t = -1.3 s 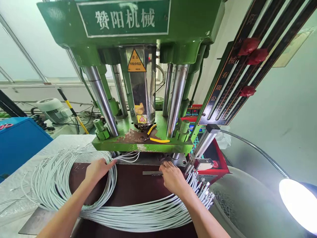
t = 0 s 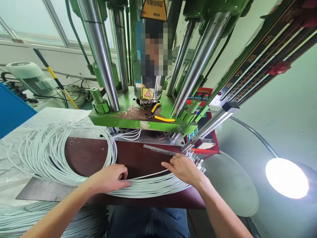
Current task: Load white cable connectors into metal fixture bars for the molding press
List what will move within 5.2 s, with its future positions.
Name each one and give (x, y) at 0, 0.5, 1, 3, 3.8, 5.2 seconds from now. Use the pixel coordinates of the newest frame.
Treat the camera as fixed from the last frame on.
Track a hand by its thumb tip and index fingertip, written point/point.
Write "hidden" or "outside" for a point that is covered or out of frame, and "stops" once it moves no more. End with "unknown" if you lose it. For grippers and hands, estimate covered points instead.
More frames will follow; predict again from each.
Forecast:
metal fixture bar: (159, 150) (159, 150) (159, 150) (159, 150) (159, 150) (179, 174)
bunch of white cables with metal connectors: hidden hidden (142, 171) (175, 212) (186, 207) (179, 217)
left hand: (128, 183)/(123, 184) (129, 182)/(126, 185) (130, 179)/(125, 183) (197, 219)/(193, 233) (190, 185)/(192, 199) (191, 193)/(185, 202)
right hand: (161, 166)/(171, 172) (172, 162)/(176, 166) (153, 174)/(155, 173) (165, 192)/(169, 190) (175, 181)/(166, 175) (180, 175)/(170, 164)

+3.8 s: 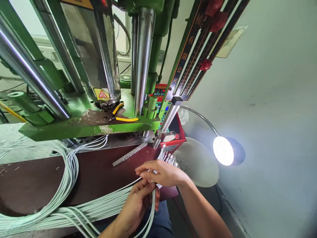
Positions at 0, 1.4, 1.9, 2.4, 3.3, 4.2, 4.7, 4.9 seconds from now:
metal fixture bar: (130, 154) (145, 174) (141, 175) (144, 171) (144, 170) (141, 175) stops
bunch of white cables with metal connectors: (152, 205) (146, 215) (145, 220) (145, 214) (145, 214) (147, 215) stops
left hand: (154, 181)/(158, 194) (155, 190)/(152, 200) (156, 187)/(152, 202) (148, 183)/(147, 197) (147, 188)/(145, 191) (148, 188)/(144, 202) (145, 185)/(142, 199) (145, 182)/(143, 197)
right hand: (140, 183)/(134, 178) (145, 175)/(136, 166) (143, 178)/(136, 168) (147, 173)/(140, 165) (149, 175)/(141, 168) (146, 178)/(137, 172) stops

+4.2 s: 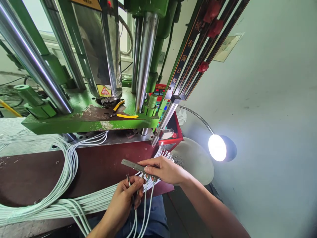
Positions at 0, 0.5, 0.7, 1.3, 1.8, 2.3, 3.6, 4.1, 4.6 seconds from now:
metal fixture bar: (140, 168) (140, 168) (140, 169) (143, 166) (141, 168) (136, 165) (130, 159) stops
bunch of white cables with metal connectors: (144, 208) (144, 209) (144, 209) (145, 207) (144, 205) (143, 198) (140, 181) stops
bunch of white cables with molded plugs: (87, 141) (87, 141) (87, 141) (87, 141) (87, 141) (87, 141) (112, 134) (107, 133) (111, 161)
left hand: (146, 179)/(142, 192) (144, 177)/(141, 191) (144, 175)/(141, 189) (139, 178)/(137, 178) (140, 177)/(136, 188) (136, 171)/(134, 183) (117, 124)/(121, 128) (114, 124)/(117, 125) (113, 152)/(119, 157)
right hand: (145, 171)/(136, 166) (144, 171)/(136, 166) (144, 172)/(136, 165) (148, 170)/(139, 164) (145, 171)/(136, 165) (140, 166)/(132, 164) unknown

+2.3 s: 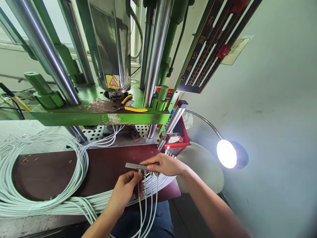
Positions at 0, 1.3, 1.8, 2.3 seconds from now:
metal fixture bar: (143, 167) (137, 161) stops
bunch of white cables with metal connectors: (149, 202) (146, 184) stops
bunch of white cables with molded plugs: (97, 143) (120, 136) (116, 135) (119, 162)
left hand: (143, 173)/(141, 186) (125, 127)/(128, 131) (122, 127)/(125, 128) (122, 154)/(127, 158)

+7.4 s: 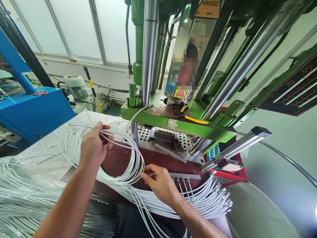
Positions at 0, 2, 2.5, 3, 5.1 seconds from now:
bunch of white cables with metal connectors: (188, 200) (188, 200) (188, 200) (192, 209) (166, 157)
right hand: (143, 176)/(142, 175) outside/(225, 226) (193, 175)/(189, 172) (183, 178)/(178, 173) (167, 130)/(167, 130)

